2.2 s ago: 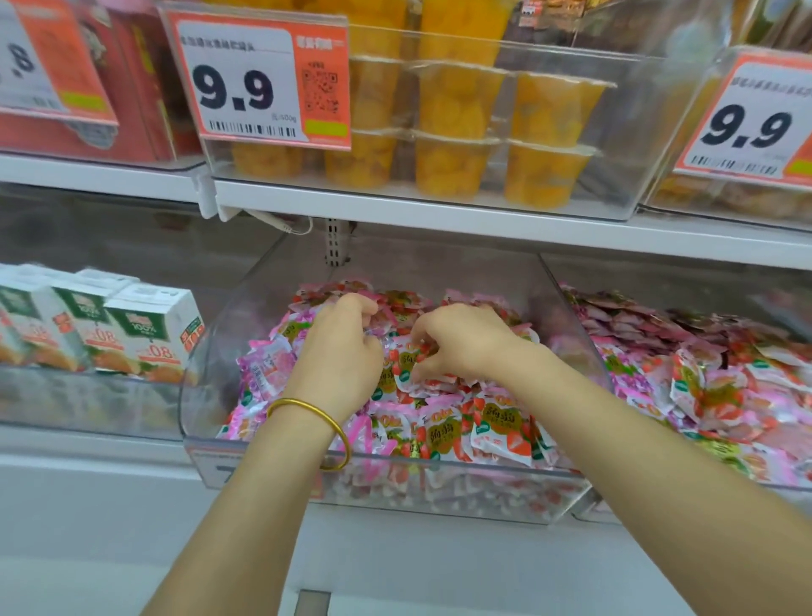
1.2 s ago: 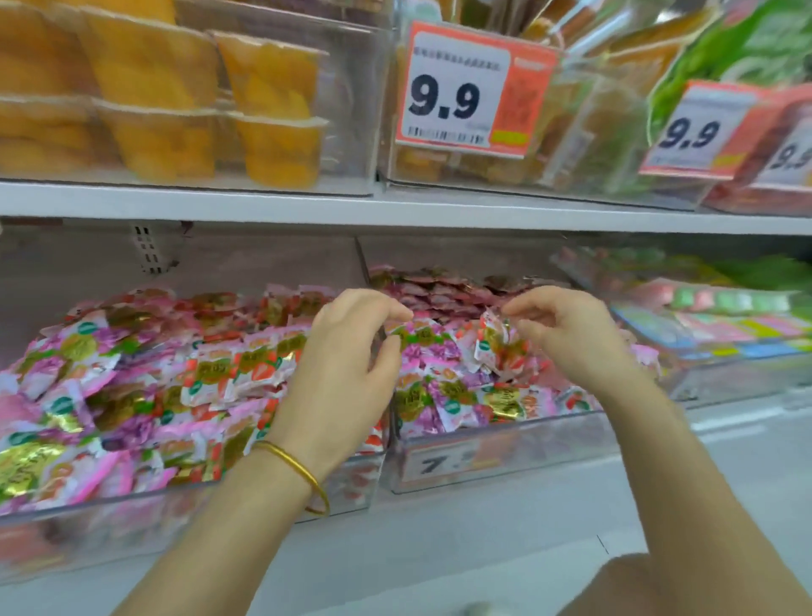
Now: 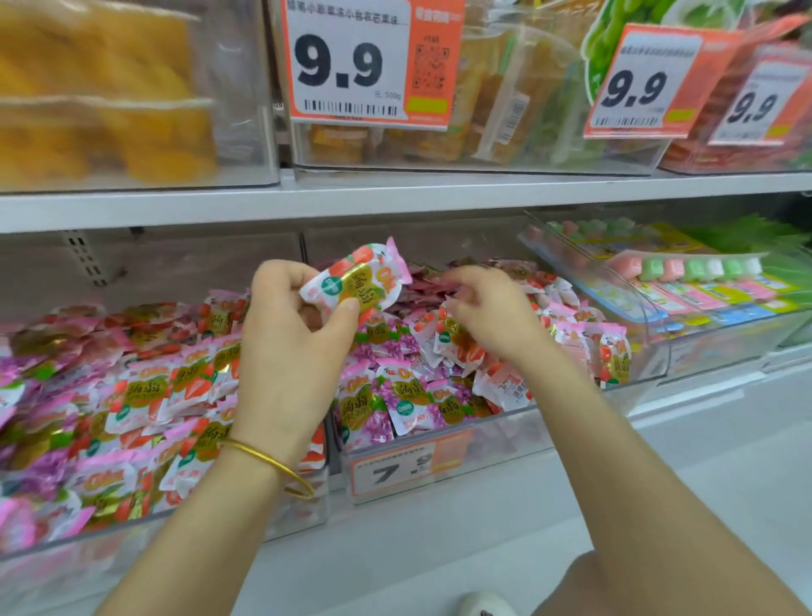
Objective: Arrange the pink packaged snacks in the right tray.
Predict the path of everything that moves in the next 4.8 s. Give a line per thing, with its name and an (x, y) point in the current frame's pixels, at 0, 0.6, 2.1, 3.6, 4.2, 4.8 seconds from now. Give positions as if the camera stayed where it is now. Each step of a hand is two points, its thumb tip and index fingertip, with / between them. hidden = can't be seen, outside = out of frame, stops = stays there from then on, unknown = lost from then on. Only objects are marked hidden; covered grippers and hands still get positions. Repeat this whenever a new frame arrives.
strawberry jelly pouch: (359, 282) (351, 278) (359, 286) (34, 447) (85, 414) hidden
strawberry jelly pouch: hidden (431, 329) (459, 301) (202, 428) (209, 449) (209, 449)
left hand: (354, 299)/(329, 287) (351, 298)/(321, 285) (361, 306)/(358, 271) outside/(19, 369) (54, 381)/(81, 355) (348, 328)/(372, 312)
right hand: (452, 296)/(442, 273) (425, 362)/(449, 338) (451, 308)/(466, 282) (98, 446)/(138, 391) (108, 420)/(136, 386) (474, 305)/(461, 301)

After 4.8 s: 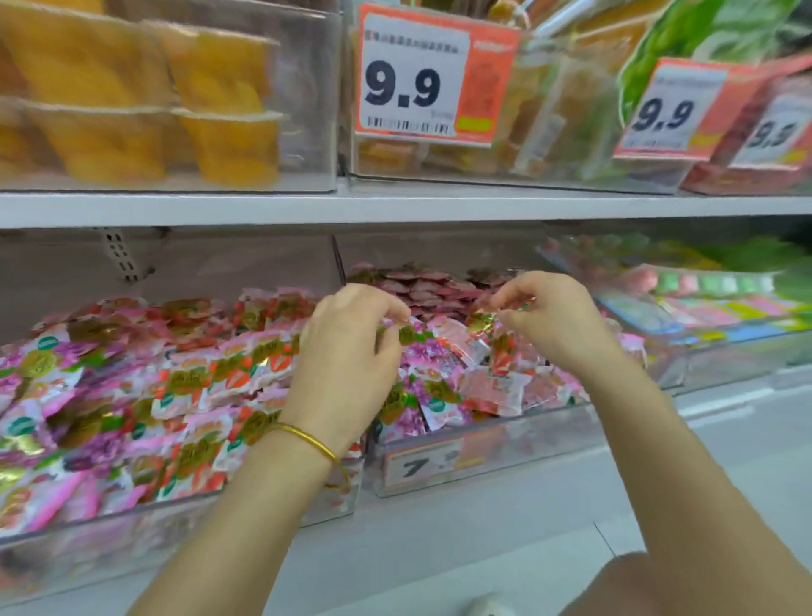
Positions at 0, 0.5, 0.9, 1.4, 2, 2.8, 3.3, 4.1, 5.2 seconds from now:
strawberry jelly pouch: (457, 340) (456, 333) (461, 292) (421, 282) (418, 280) (418, 279) (425, 284) stops
strawberry jelly pouch: (492, 391) (492, 391) (492, 391) (492, 391) (492, 391) (492, 391) (492, 347) (453, 311) (455, 311)
strawberry jelly pouch: hidden hidden hidden hidden hidden hidden hidden (522, 393) (511, 347)
left hand: (388, 327)/(411, 313) (417, 317)/(432, 308) (454, 304)/(439, 271) (422, 292)/(407, 271) (420, 293)/(406, 271) (421, 292)/(407, 271) (426, 293)/(415, 275) (450, 311)/(431, 281) (444, 309)/(429, 279)
right hand: (502, 311)/(489, 306) (448, 348)/(468, 326) (461, 302)/(454, 287) (449, 353)/(455, 334) (468, 322)/(472, 300) (486, 330)/(469, 315) (486, 353)/(513, 346) (465, 304)/(465, 285) (511, 324)/(505, 316)

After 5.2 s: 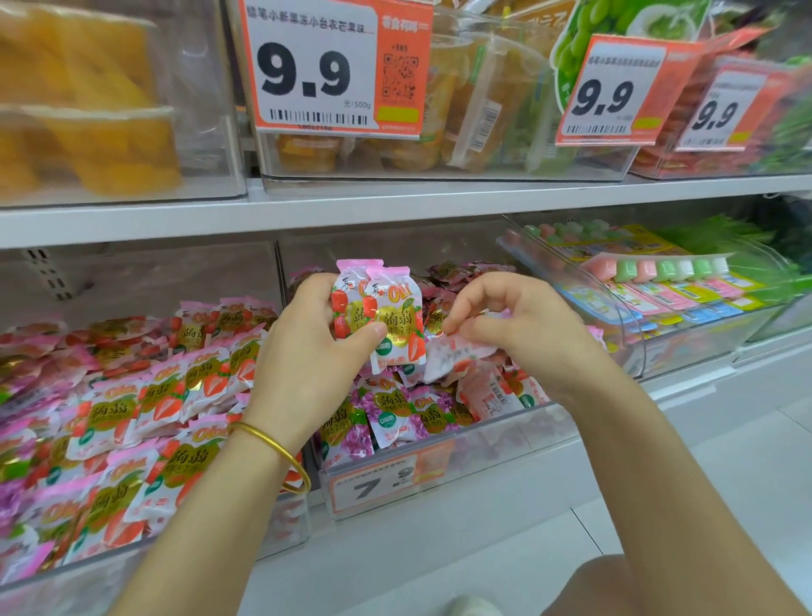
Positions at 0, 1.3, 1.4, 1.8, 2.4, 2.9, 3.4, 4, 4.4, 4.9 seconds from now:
strawberry jelly pouch: (354, 300) (115, 398) (104, 403) (151, 395) (185, 361) (150, 359) (140, 395) hidden hidden hidden
strawberry jelly pouch: (395, 320) (59, 439) (44, 445) (107, 495) (120, 499) (112, 500) stops
strawberry jelly pouch: (454, 356) (131, 415) (115, 421) (155, 415) (184, 382) (154, 367) (152, 392) (144, 393) hidden hidden
left hand: (385, 317)/(367, 286) (86, 397)/(63, 402) (65, 402)/(48, 377) (102, 464)/(101, 421) (138, 461)/(137, 425) (27, 409)/(47, 383) (88, 420)/(103, 399) (91, 433)/(145, 380) (216, 345)/(239, 310) (368, 339)/(380, 329)
right hand: (460, 327)/(450, 321) (129, 388)/(125, 340) (117, 394)/(109, 345) (151, 379)/(154, 335) (188, 333)/(181, 290) (142, 335)/(164, 299) (121, 367)/(153, 330) (146, 391)/(170, 367) (355, 303)/(332, 292) (464, 302)/(462, 300)

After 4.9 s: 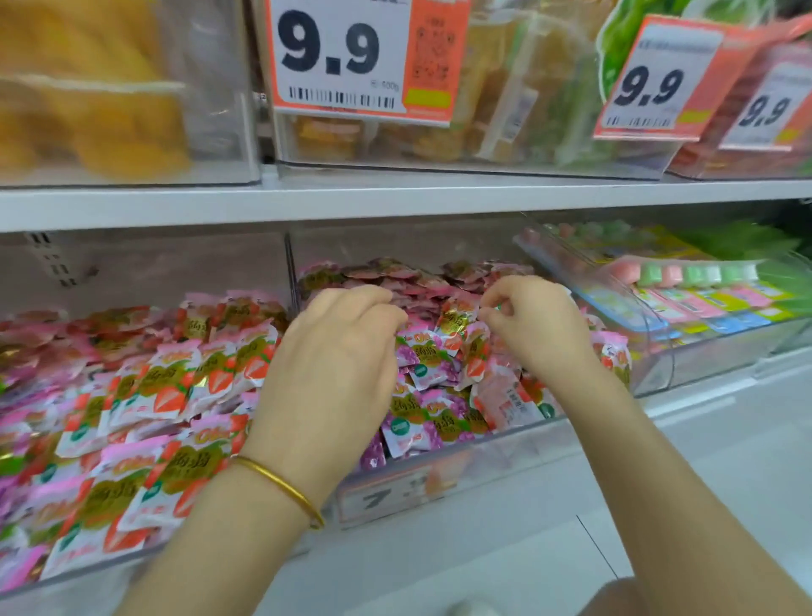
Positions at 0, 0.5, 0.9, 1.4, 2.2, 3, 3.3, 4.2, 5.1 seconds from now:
strawberry jelly pouch: (477, 343) (488, 304) (405, 297) (394, 285) (394, 288) (377, 281) (366, 271) (359, 273) (385, 286)
strawberry jelly pouch: hidden hidden (458, 321) (458, 321) (459, 335) (416, 302) (410, 291) (403, 291) (428, 312)
strawberry jelly pouch: hidden hidden hidden hidden hidden hidden hidden (492, 396) (513, 304)
left hand: (385, 340)/(397, 330) (398, 312)/(407, 274) (406, 296)/(386, 258) (390, 288)/(376, 261) (391, 290)/(378, 261) (412, 288)/(384, 265) (399, 277)/(371, 259) (392, 275)/(366, 264) (424, 296)/(397, 273)
right hand: (483, 303)/(480, 300) (499, 293)/(501, 250) (488, 283)/(482, 267) (464, 327)/(473, 299) (465, 328)/(456, 312) (456, 294)/(435, 267) (422, 361)/(421, 309) (475, 343)/(445, 330) (484, 290)/(486, 287)

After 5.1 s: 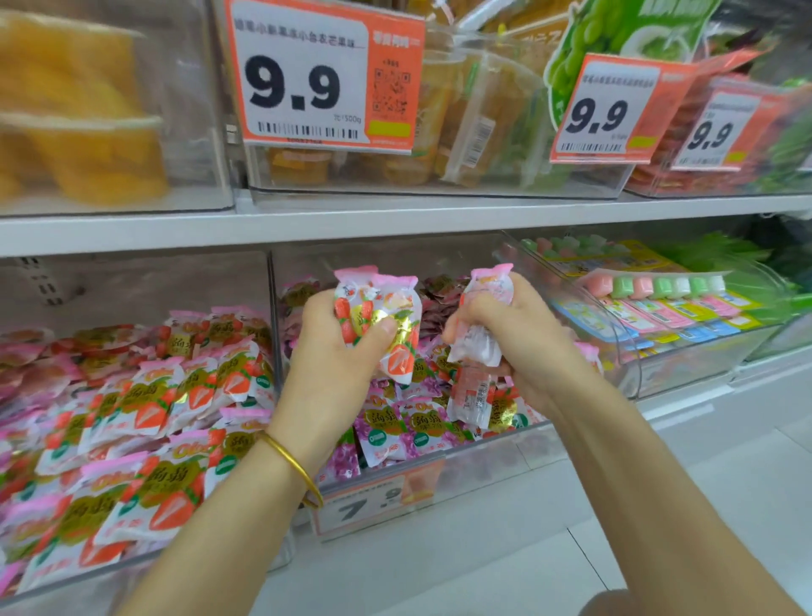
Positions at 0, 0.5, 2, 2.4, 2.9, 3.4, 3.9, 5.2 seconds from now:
strawberry jelly pouch: (357, 302) (152, 369) (165, 331) (169, 335) hidden hidden hidden hidden
strawberry jelly pouch: (396, 326) (221, 388) (185, 331) (186, 332) hidden hidden hidden hidden
strawberry jelly pouch: (482, 318) (269, 382) (191, 324) (189, 327) hidden hidden hidden hidden
grape jelly pouch: hidden hidden outside outside outside outside outside (419, 358)
left hand: (394, 311)/(370, 289) (211, 370)/(187, 347) (85, 395)/(88, 375) (99, 381)/(113, 368) outside outside outside (344, 363)/(366, 341)
right hand: (453, 304)/(456, 301) (174, 362)/(254, 371) (140, 279)/(161, 292) (187, 311)/(181, 295) (49, 342)/(15, 331) outside (59, 396)/outside (403, 334)/(411, 305)

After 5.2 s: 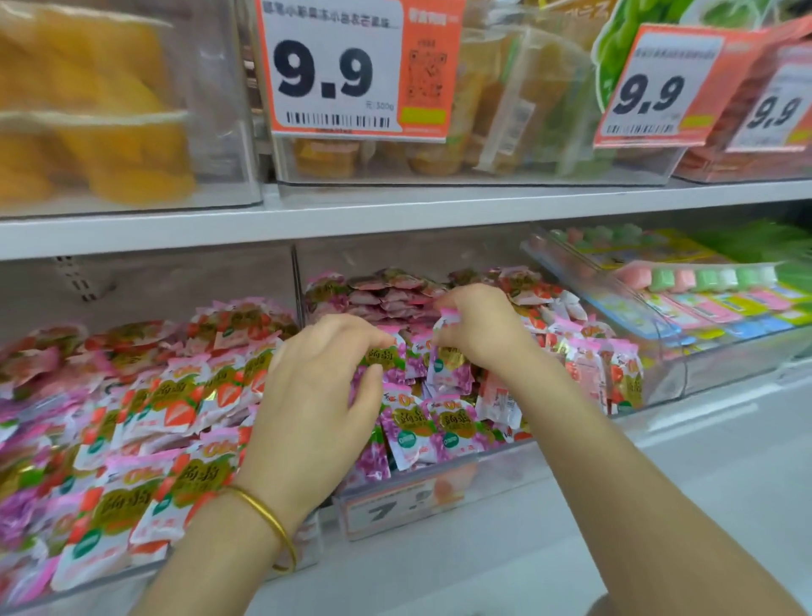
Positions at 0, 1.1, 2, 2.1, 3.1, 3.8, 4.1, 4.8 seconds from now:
grape jelly pouch: hidden hidden outside outside (71, 385) (127, 339) (199, 359) (458, 340)
grape jelly pouch: hidden hidden hidden hidden (81, 371) (211, 372) (260, 366) (509, 343)
left hand: (374, 363)/(396, 340) (116, 419)/(140, 389) outside outside (97, 397)/(115, 341) (109, 353)/(153, 328) (192, 352)/(206, 308) (347, 366)/(364, 316)
right hand: (431, 330)/(438, 300) (173, 363)/(142, 357) outside/(22, 352) outside (60, 373)/(111, 358) (209, 330)/(215, 335) (248, 309)/(230, 316) (464, 305)/(470, 306)

